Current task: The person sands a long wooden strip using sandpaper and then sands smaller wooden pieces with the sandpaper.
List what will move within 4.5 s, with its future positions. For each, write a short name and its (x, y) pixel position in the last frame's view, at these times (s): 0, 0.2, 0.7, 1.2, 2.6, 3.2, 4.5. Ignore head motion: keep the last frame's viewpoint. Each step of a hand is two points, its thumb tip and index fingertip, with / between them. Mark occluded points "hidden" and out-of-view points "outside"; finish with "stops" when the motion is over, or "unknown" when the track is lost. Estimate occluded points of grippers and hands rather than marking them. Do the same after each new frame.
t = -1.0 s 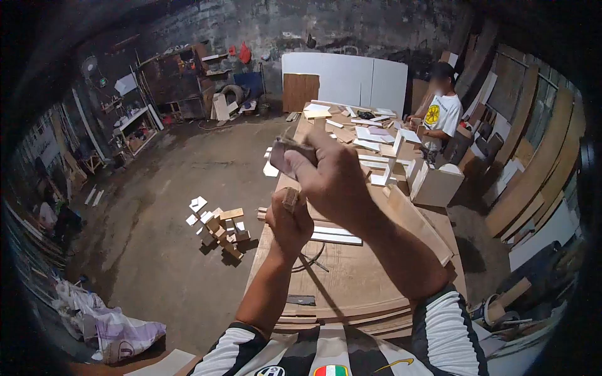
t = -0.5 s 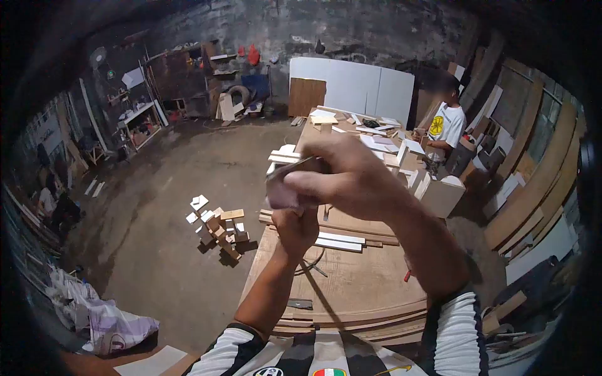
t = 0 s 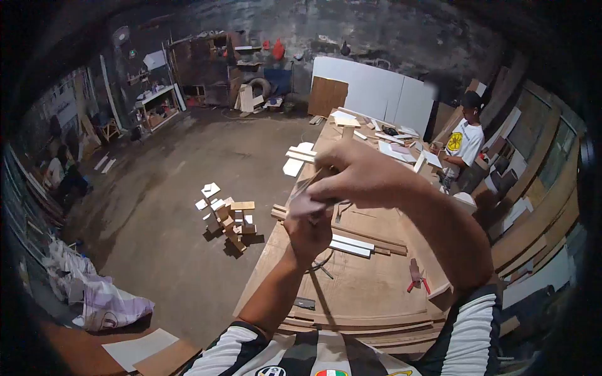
long thin wooden strip: (312, 268) (315, 217) (297, 280) (275, 269) (285, 188) (269, 190) (280, 170)
folded brown sandpaper: (310, 195) (303, 184) (268, 199) (252, 203) (263, 205) (277, 123) (289, 122)
left hand: (328, 204)/(320, 196) (327, 206)/(318, 200) (301, 201)/(296, 192) (272, 202)/(270, 200) (291, 190)/(284, 185) (277, 194)/(277, 197) (257, 160)/(287, 169)
right hand: (316, 192)/(328, 182) (310, 179)/(322, 179) (280, 206)/(295, 194) (259, 210)/(267, 197) (281, 201)/(282, 197) (290, 124)/(299, 132) (295, 129)/(309, 125)

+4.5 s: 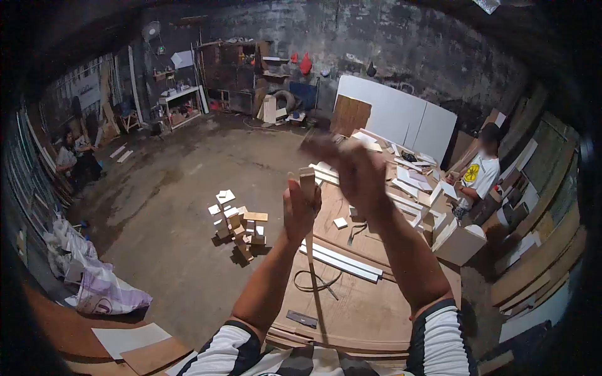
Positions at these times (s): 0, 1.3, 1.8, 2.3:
long thin wooden strip: (308, 193) (280, 201) (277, 198) (275, 195)
folded brown sandpaper: (325, 149) (303, 177) (271, 169) (298, 193)
left hand: (286, 181)/(314, 192) (252, 194)/(285, 179) (253, 185)/(272, 187) (244, 177)/(269, 176)
right hand: (330, 157)/(344, 155) (315, 181)/(312, 191) (270, 176)/(280, 173) (299, 197)/(304, 193)

